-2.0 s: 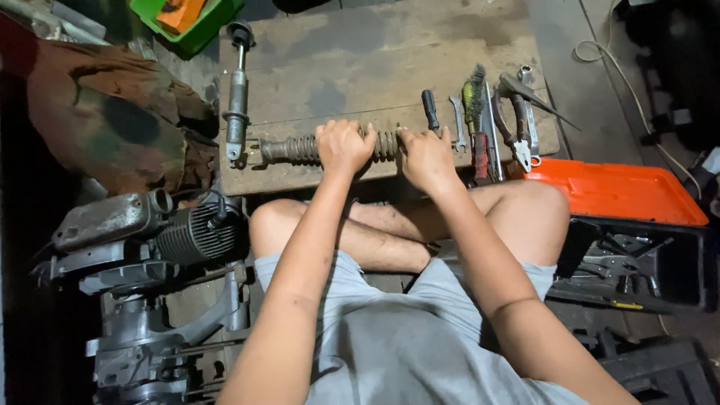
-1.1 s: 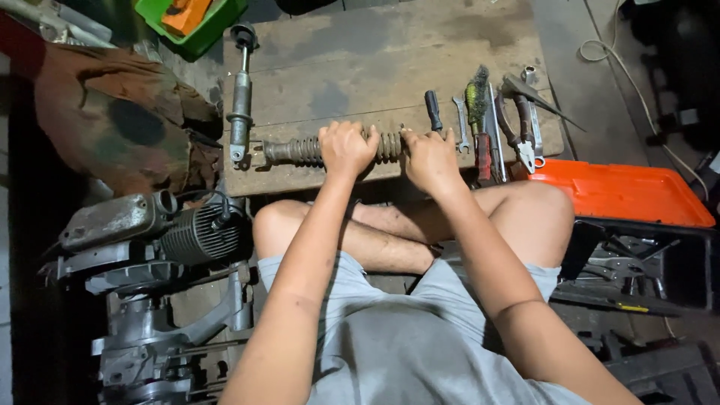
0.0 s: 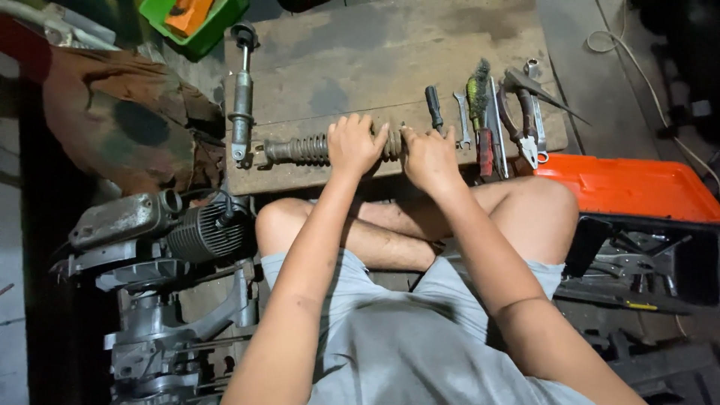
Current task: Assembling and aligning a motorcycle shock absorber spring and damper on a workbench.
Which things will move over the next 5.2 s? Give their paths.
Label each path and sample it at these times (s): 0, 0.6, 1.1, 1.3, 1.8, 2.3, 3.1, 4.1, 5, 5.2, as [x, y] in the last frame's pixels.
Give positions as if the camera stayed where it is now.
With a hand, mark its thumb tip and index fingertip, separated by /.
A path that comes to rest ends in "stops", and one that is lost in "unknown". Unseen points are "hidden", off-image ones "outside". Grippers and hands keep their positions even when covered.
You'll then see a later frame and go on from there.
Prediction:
left hand: [387, 125]/[367, 130] [382, 110]/[371, 121] [381, 110]/[371, 118] [382, 112]/[369, 115] [383, 116]/[367, 114] [382, 117]/[368, 112] [381, 117]/[369, 112] [383, 119]/[368, 105] stops

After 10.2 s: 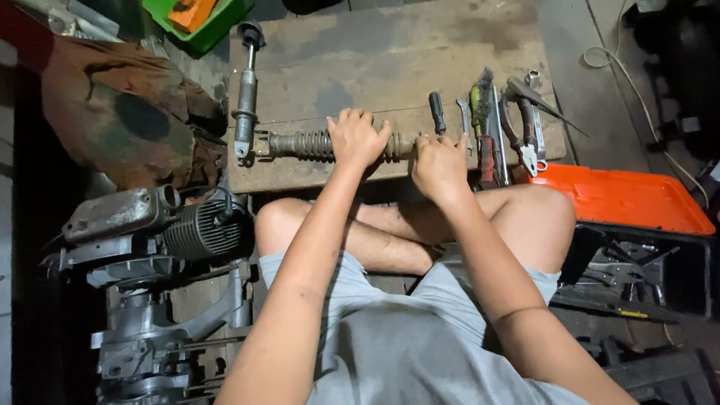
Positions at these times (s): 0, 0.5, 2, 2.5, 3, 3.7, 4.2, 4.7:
right hand: [423, 158]/[422, 146] [424, 159]/[422, 147] [420, 150]/[421, 141] [441, 147]/[437, 139] [420, 148]/[421, 143] [435, 154]/[433, 142] [428, 156]/[429, 151] [420, 154]/[421, 156]

